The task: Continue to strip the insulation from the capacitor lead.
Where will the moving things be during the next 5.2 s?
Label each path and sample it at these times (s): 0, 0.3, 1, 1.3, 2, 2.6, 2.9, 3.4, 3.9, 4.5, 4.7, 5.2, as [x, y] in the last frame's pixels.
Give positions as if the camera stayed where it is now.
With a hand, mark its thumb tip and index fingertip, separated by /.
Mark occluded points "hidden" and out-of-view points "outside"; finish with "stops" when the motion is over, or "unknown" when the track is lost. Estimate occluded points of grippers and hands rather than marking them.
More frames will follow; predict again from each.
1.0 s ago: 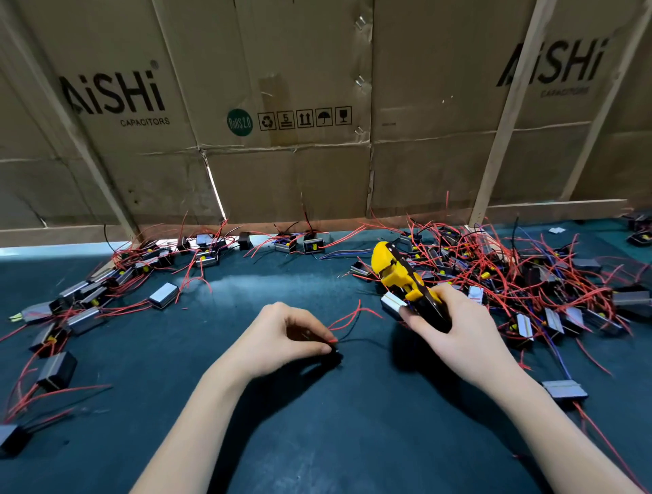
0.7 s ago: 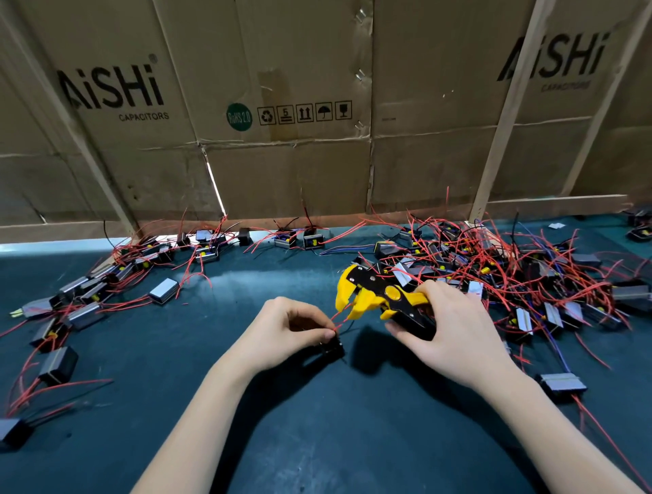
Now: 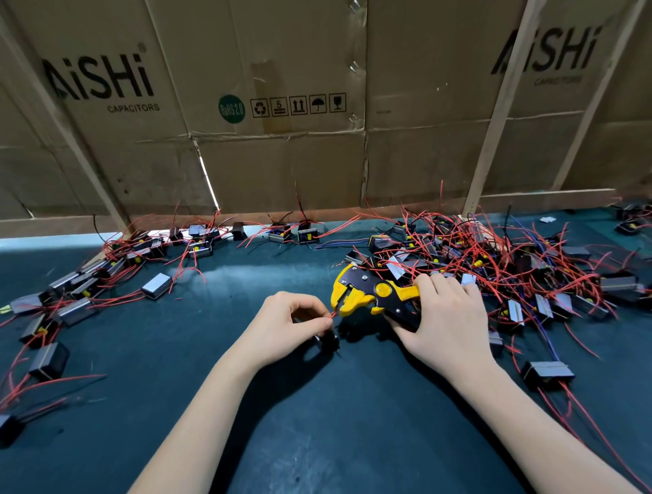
yellow and black wire stripper: [379, 295] [378, 296] [384, 292] [387, 296] [390, 295] [384, 298] [383, 297] [412, 266] [419, 263] [421, 267] [421, 267] [408, 274]
black capacitor with red leads: [328, 340] [327, 341] [329, 342] [325, 329] [330, 329] [327, 326] [326, 327] [351, 302] stops
black capacitor with red leads: [156, 285] [156, 285] [156, 285] [156, 285] [156, 285] [156, 285] [156, 285] [156, 285] [159, 284] [308, 266] [330, 310] [325, 331]
left hand: [329, 322]/[328, 331] [329, 321]/[328, 331] [329, 337]/[329, 333] [334, 326]/[329, 323] [335, 325]/[335, 326] [340, 316]/[340, 325] [341, 317]/[341, 326] [332, 323]/[342, 257] [171, 306]/[146, 287] [306, 273]/[316, 249] [329, 314]/[334, 296] [311, 320]/[315, 303]
right hand: [385, 316]/[423, 302] [384, 313]/[423, 302] [392, 310]/[428, 294] [401, 318]/[433, 300] [404, 323]/[435, 301] [399, 324]/[430, 308] [399, 331]/[434, 322] [409, 290]/[444, 278] [402, 288]/[386, 304] [407, 276]/[386, 306] [405, 278]/[388, 307] [387, 297]/[382, 320]

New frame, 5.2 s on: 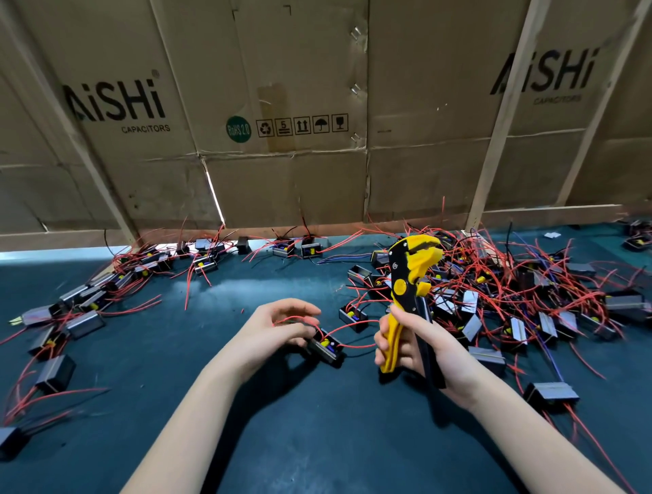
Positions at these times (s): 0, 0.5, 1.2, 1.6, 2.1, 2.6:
yellow and black wire stripper: [407, 291] [396, 297] [414, 286] [414, 286] [394, 302] [375, 350]
black capacitor with red leads: [325, 347] [320, 353] [309, 353] [286, 332] [290, 255] [290, 255]
left hand: [311, 336]/[316, 319] [284, 339]/[287, 323] [295, 329]/[293, 307] [306, 336]/[294, 335] [281, 322]/[292, 299] [276, 321]/[286, 315]
right hand: [386, 315]/[381, 337] [379, 325]/[377, 346] [397, 310]/[393, 331] [396, 312]/[392, 333] [379, 332]/[401, 345] [375, 373]/[393, 335]

